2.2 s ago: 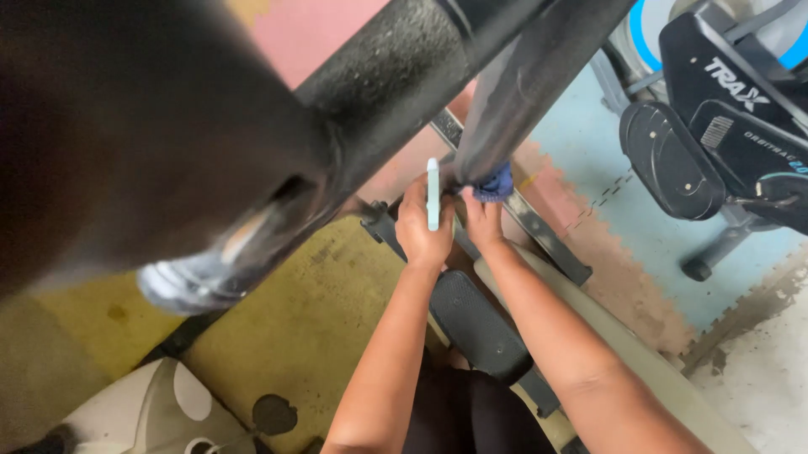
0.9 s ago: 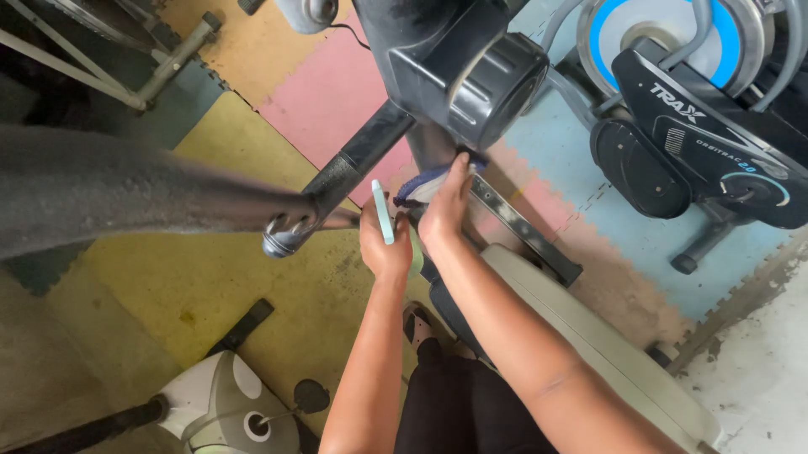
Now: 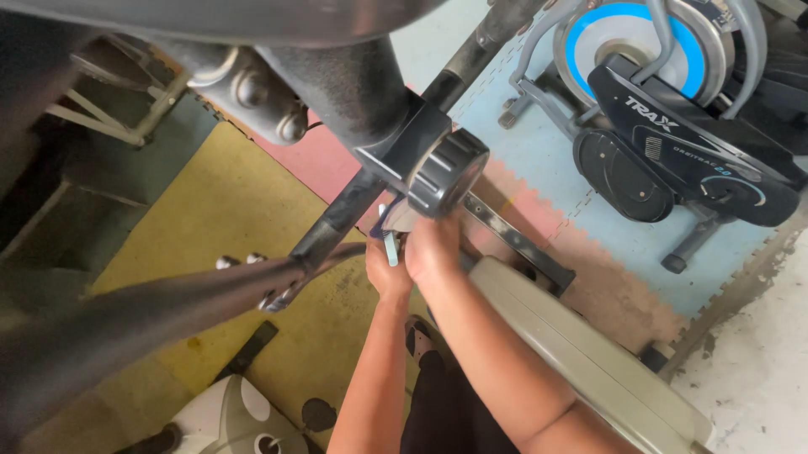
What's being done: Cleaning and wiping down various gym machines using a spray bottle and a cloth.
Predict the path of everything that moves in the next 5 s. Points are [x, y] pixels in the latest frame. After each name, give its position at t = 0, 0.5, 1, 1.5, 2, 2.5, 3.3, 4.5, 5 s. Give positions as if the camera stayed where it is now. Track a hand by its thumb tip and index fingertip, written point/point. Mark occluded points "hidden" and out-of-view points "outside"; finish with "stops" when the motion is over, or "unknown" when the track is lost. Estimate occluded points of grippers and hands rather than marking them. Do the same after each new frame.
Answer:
green spray bottle: [393, 250] [418, 264] [416, 263] [402, 268] [407, 270] [406, 317] [347, 362] [504, 228] [557, 169]
blue and grey cloth: [396, 218] [451, 241] [438, 215] [417, 220] [403, 199] [401, 172] [304, 111] hidden hidden
left hand: [410, 234]/[395, 226] [424, 248]/[411, 234] [423, 252]/[409, 233] [407, 262]/[390, 241] [417, 255]/[394, 230] [419, 296]/[382, 257] [366, 345]/[348, 282] [612, 188]/[575, 110] [655, 109]/[613, 46]
right hand: [424, 182]/[412, 180] [449, 198]/[442, 190] [439, 212]/[429, 214] [440, 204]/[415, 192] [418, 154]/[400, 154] [378, 200]/[413, 128] [274, 86]/[314, 8] unknown

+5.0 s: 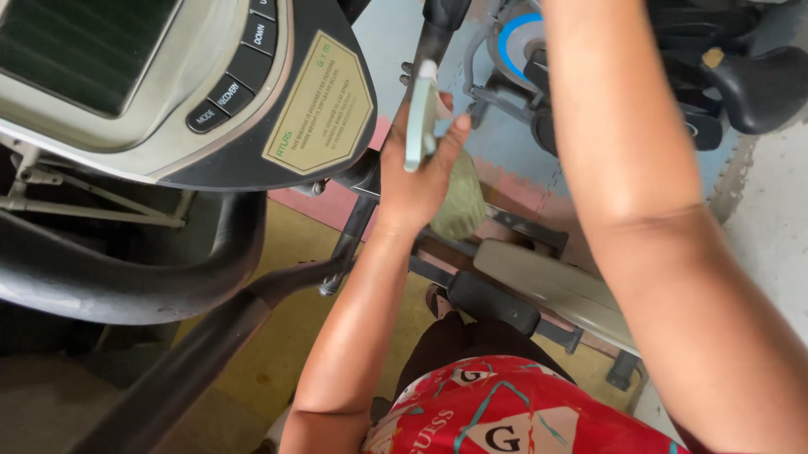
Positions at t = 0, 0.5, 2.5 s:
green spray bottle: [439, 159] [454, 190] outside
left hand: [465, 124]/[445, 101] [465, 158]/[447, 144] outside/[104, 420]

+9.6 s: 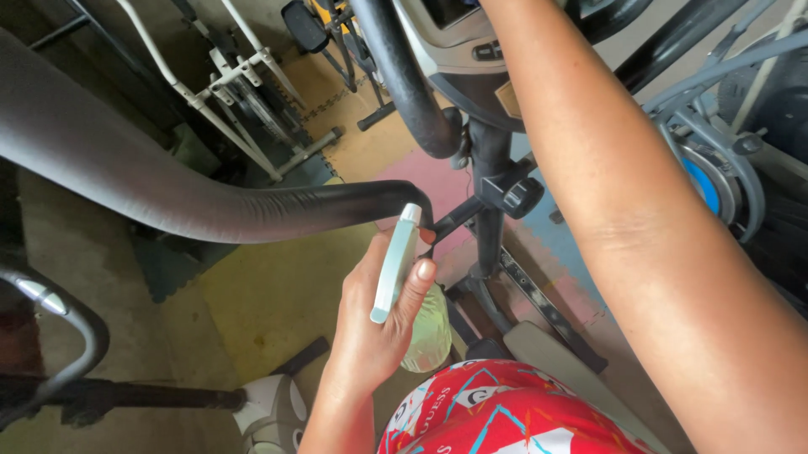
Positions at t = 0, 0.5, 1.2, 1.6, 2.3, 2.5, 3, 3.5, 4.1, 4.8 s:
green spray bottle: [413, 296] [415, 292] [419, 310] [403, 325] [409, 305] [412, 296] [424, 271] [440, 285] [447, 326] [467, 386]
blue and grey cloth: hidden hidden [552, 128] [336, 92] [444, 175] [446, 162] [460, 184] [483, 202] [463, 228] [474, 272]
left hand: [433, 258]/[421, 235] [428, 248]/[423, 236] [434, 266]/[423, 250] [412, 280]/[411, 264] [421, 263]/[419, 254] [426, 255]/[423, 247] [439, 233]/[440, 224] [467, 251]/[458, 240] [459, 300]/[452, 297] [478, 349]/[465, 355]

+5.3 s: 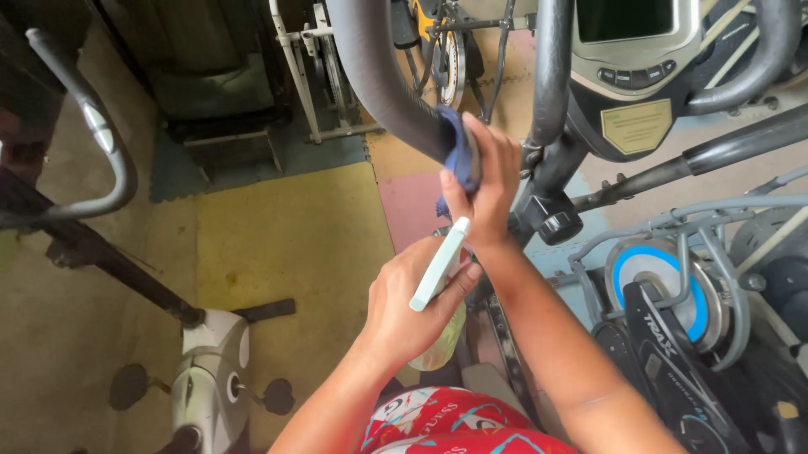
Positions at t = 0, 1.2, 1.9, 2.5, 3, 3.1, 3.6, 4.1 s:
green spray bottle: [439, 300] [394, 250] [376, 241] [331, 252] [345, 276] [350, 284] [392, 325] [428, 354]
blue and grey cloth: [461, 154] [472, 222] [483, 160] outside outside outside [436, 127] [492, 182]
left hand: [476, 272]/[460, 258] [432, 230]/[422, 227] [409, 220]/[401, 217] [367, 224]/[359, 215] [375, 249]/[368, 236] [380, 258]/[373, 245] [422, 295]/[408, 287] [453, 322]/[439, 311]
right hand: [449, 167]/[474, 119] [444, 231]/[481, 213] [461, 174]/[471, 139] [304, 28]/outside outside outside [400, 170]/[406, 118] [464, 181]/[491, 154]

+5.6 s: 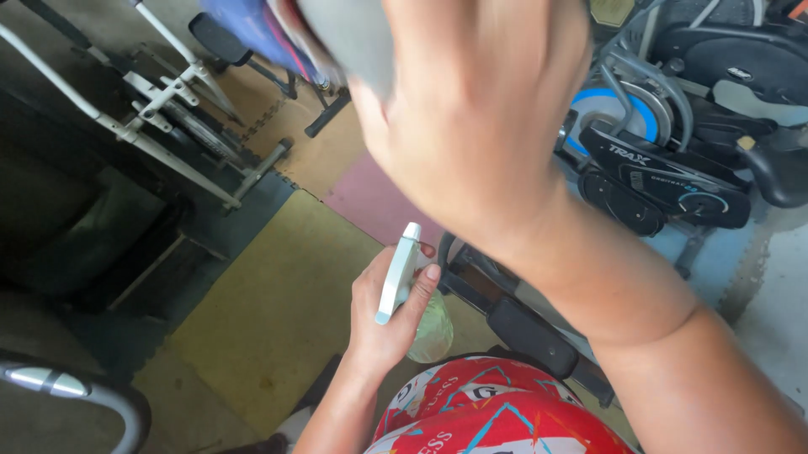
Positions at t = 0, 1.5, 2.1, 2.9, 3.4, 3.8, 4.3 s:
green spray bottle: [415, 300] [511, 266] [503, 251] [513, 243] [539, 230] [539, 227] [547, 217]
blue and grey cloth: [303, 38] [494, 184] [521, 197] [504, 181] [538, 76] [540, 85] [540, 78]
left hand: [436, 266]/[426, 254] [532, 238]/[518, 227] [518, 220]/[503, 214] [526, 213]/[510, 206] [557, 205]/[543, 196] [558, 202]/[543, 194] [563, 195]/[550, 183]
right hand: [422, 110]/outside [468, 188]/[486, 165] [518, 174]/[533, 167] [501, 165]/[513, 142] [521, 85]/[532, 49] [532, 108]/[527, 70] [528, 102]/[530, 58]

